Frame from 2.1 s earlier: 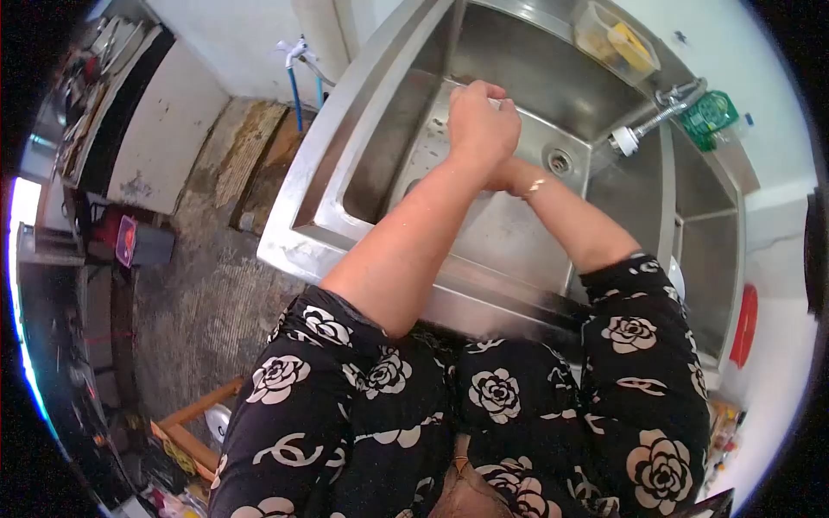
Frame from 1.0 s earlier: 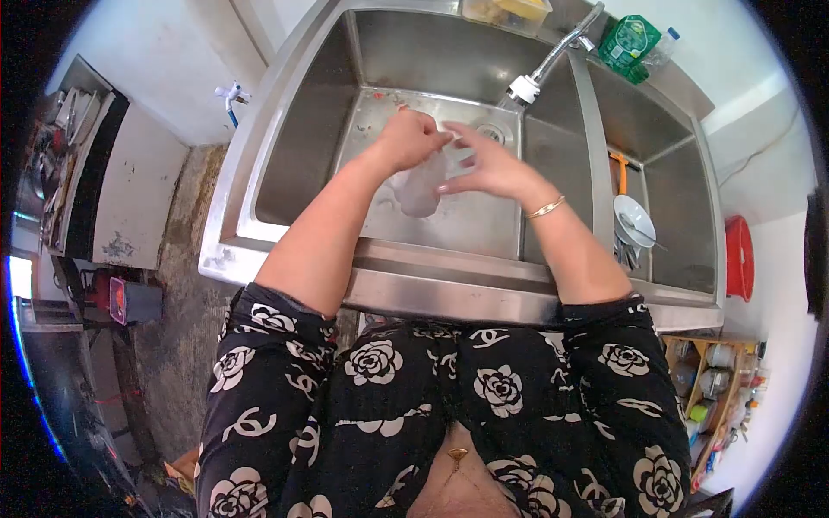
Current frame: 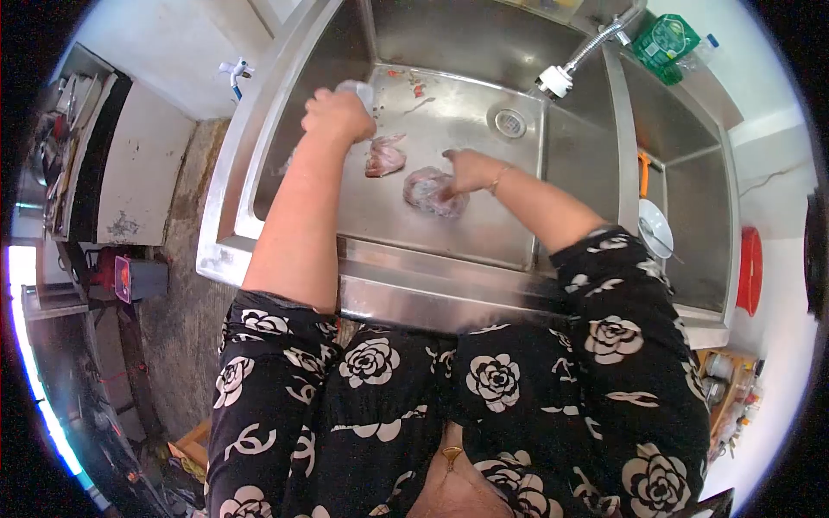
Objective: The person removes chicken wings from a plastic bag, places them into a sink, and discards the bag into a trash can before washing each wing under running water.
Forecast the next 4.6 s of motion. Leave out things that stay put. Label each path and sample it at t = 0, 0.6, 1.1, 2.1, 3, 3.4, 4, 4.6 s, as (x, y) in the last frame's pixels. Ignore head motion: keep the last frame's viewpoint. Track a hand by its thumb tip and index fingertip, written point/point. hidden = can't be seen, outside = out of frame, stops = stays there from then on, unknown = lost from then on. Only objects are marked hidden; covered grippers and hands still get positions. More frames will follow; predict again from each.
clear plastic bag: (352, 96) (377, 164) stops
small knotted clear plastic bag: (433, 193) (430, 167) (429, 136) (419, 124) (428, 121) (444, 115) (418, 128) (444, 144)
raw chicken wing with reddish end: (422, 193) (415, 176) (401, 155) hidden hidden (435, 131) hidden hidden
pale raw chicken wing: (442, 197) (443, 178) (439, 152) (425, 139) (433, 136) (455, 120) (421, 144) (444, 157)
left hand: (364, 121)/(339, 105) (385, 149)/(380, 131) (428, 114)/(421, 114) (425, 107)/(419, 114) (426, 89)/(428, 105) (435, 85)/(430, 106) (428, 112)/(419, 118) (450, 129)/(442, 136)
right hand: (445, 191)/(446, 154) (447, 157)/(445, 159) (437, 93)/(436, 99) (431, 100)/(443, 95) (430, 102)/(438, 111) (480, 129)/(477, 132) (431, 121)/(428, 122) (459, 116)/(464, 125)

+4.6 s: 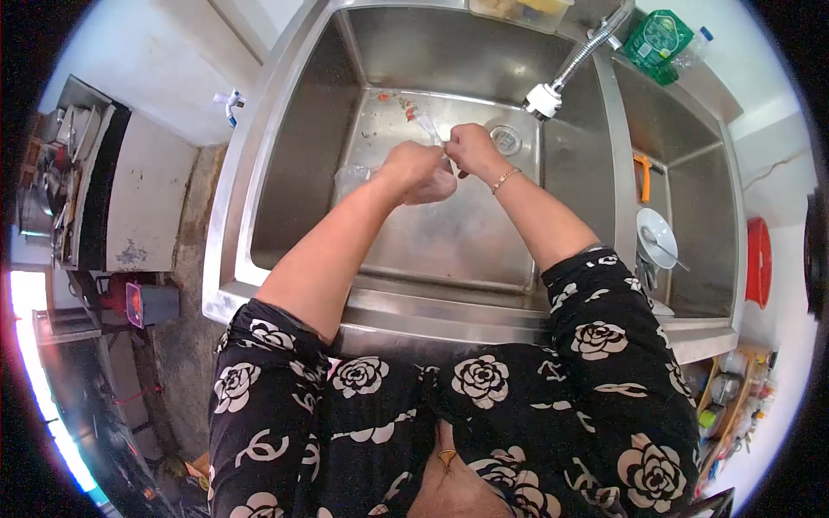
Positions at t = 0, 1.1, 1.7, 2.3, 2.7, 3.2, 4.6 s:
clear plastic bag: (352, 183) (352, 183) (352, 183) (352, 183) (349, 243) (372, 115) (372, 126)
small knotted clear plastic bag: (434, 175) (410, 232) (420, 178) (397, 138) (350, 199) (341, 187) (371, 140)
left hand: (438, 161)/(431, 167) (399, 173)/(394, 164) (398, 187)/(396, 170) (384, 134)/(386, 116) (331, 171)/(335, 167) (373, 174)/(387, 139) (367, 93)/(380, 100)
right hand: (447, 145)/(454, 153) (421, 233)/(415, 215) (414, 174)/(418, 159) (415, 139)/(414, 124) (388, 260)/(373, 239) (367, 145)/(361, 141) (378, 126)/(376, 110)

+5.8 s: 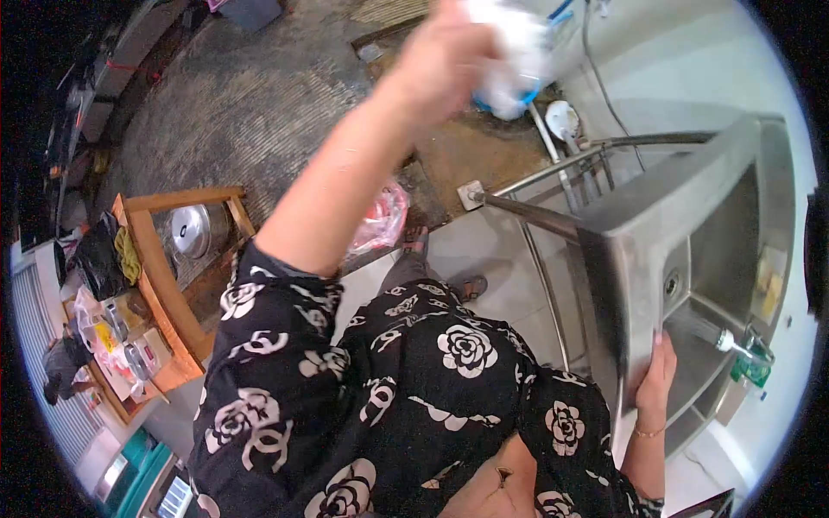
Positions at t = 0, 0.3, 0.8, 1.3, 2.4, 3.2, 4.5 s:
clear plastic bag: (512, 45) (354, 144) (375, 189) (379, 209) (379, 209) (379, 209) hidden
small knotted clear plastic bag: (512, 58) (357, 150) (377, 192) (378, 213) (378, 213) (378, 213) hidden
pale raw chicken wing: (648, 265) (648, 265) (648, 265) (648, 265) (648, 265) (648, 265) (649, 285)
left hand: (502, 46)/(524, 22) (352, 153)/(344, 131) (378, 209)/(376, 195) (366, 204)/(356, 204) (500, 57)/(499, 58) unknown
right hand: (661, 336)/(647, 332) (659, 351)/(655, 344) (674, 360)/(670, 357) (670, 339)/(663, 343) (677, 339)/(666, 337) (673, 343)/(674, 340) (658, 295)/(657, 304)

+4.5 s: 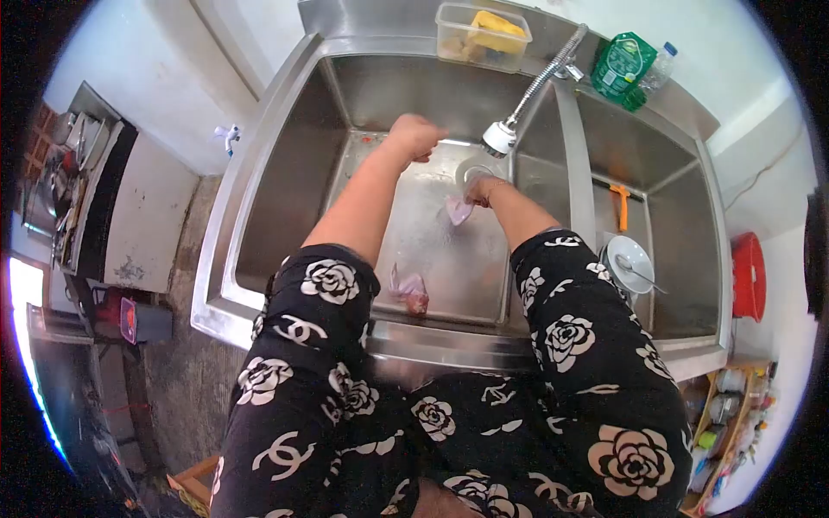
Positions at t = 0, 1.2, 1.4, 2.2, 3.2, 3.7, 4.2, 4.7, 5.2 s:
pale raw chicken wing: (459, 208) (451, 220) (449, 198) (457, 198) (452, 197) (454, 200) (454, 202) (436, 205) (475, 183)
left hand: (449, 133)/(440, 140) (452, 185)/(440, 183) (449, 170)/(443, 179) (454, 181)/(453, 185) (445, 168)/(441, 178) (448, 168)/(443, 171) (449, 162)/(442, 169) (431, 182)/(423, 184) (481, 180)/(487, 185)
right hand: (466, 204)/(476, 208) (458, 226)/(455, 227) (455, 203)/(458, 203) (463, 186)/(471, 189) (447, 156)/(443, 167) (450, 158)/(448, 165) (453, 159)/(454, 169) (428, 174)/(435, 188) (484, 166)/(486, 170)

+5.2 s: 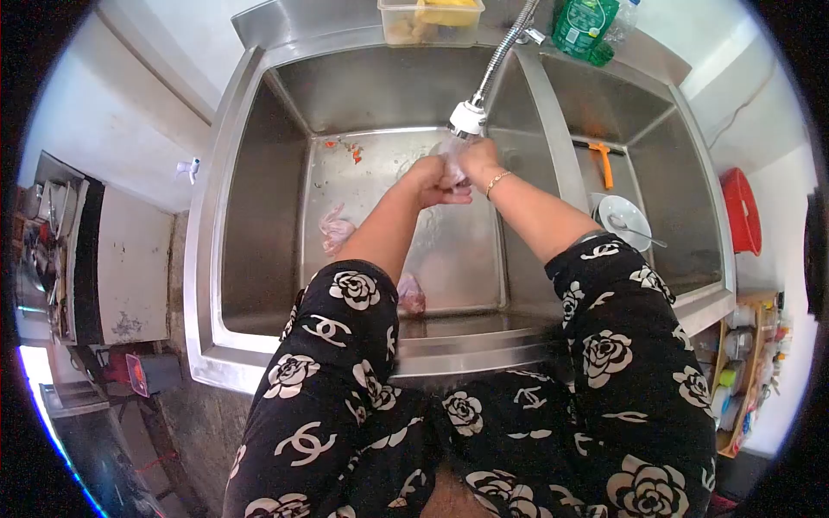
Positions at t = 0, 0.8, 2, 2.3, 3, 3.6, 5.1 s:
pale raw chicken wing: (449, 168) (451, 156) (446, 177) (439, 174) (434, 186) (416, 188) (441, 182)
left hand: (456, 165)/(463, 170) (447, 142)/(453, 158) (445, 149)/(451, 166) (425, 150)/(432, 169) (424, 159)/(427, 169) (403, 156)/(402, 167) (425, 146)/(416, 155)
right hand: (456, 149)/(459, 153) (442, 142)/(445, 149) (431, 143)/(433, 160) (435, 153)/(440, 165) (430, 163)/(431, 175) (415, 165)/(422, 183) (430, 155)/(434, 165)

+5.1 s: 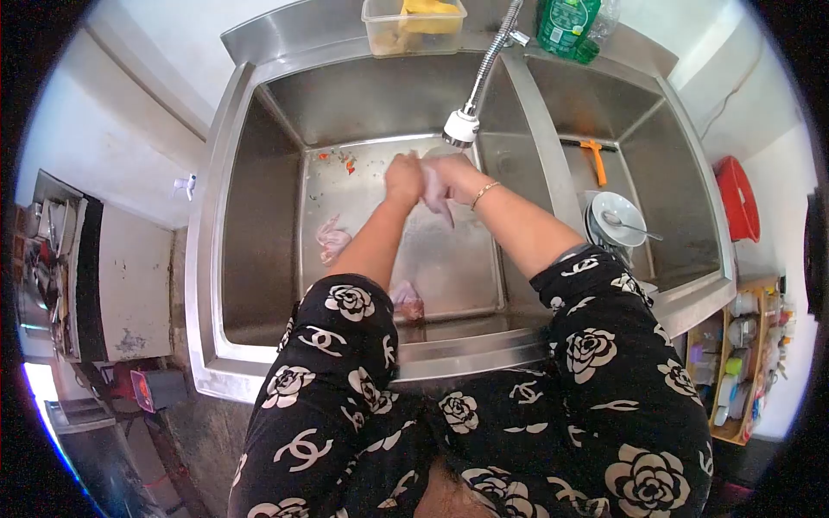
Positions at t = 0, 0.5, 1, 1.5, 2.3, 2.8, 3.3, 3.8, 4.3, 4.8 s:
pale raw chicken wing: (434, 189) (435, 194) (426, 199) (437, 192) (433, 189) (444, 189) (455, 186) (442, 178) (442, 176) (444, 165)
left hand: (416, 154)/(408, 163) (418, 158)/(413, 167) (415, 162)/(404, 168) (442, 175)/(443, 184) (432, 166)/(428, 178) (445, 167)/(447, 180) (446, 176)/(444, 184) (432, 163)/(432, 172) (442, 156)/(442, 165) (440, 156)/(437, 177)
right hand: (421, 163)/(426, 173) (426, 160)/(428, 168) (417, 167)/(422, 173) (434, 162)/(437, 166) (429, 159)/(426, 165) (450, 153)/(451, 159) (452, 159)/(451, 167) (447, 161)/(443, 163) (449, 153)/(448, 159) (429, 159)/(438, 166)

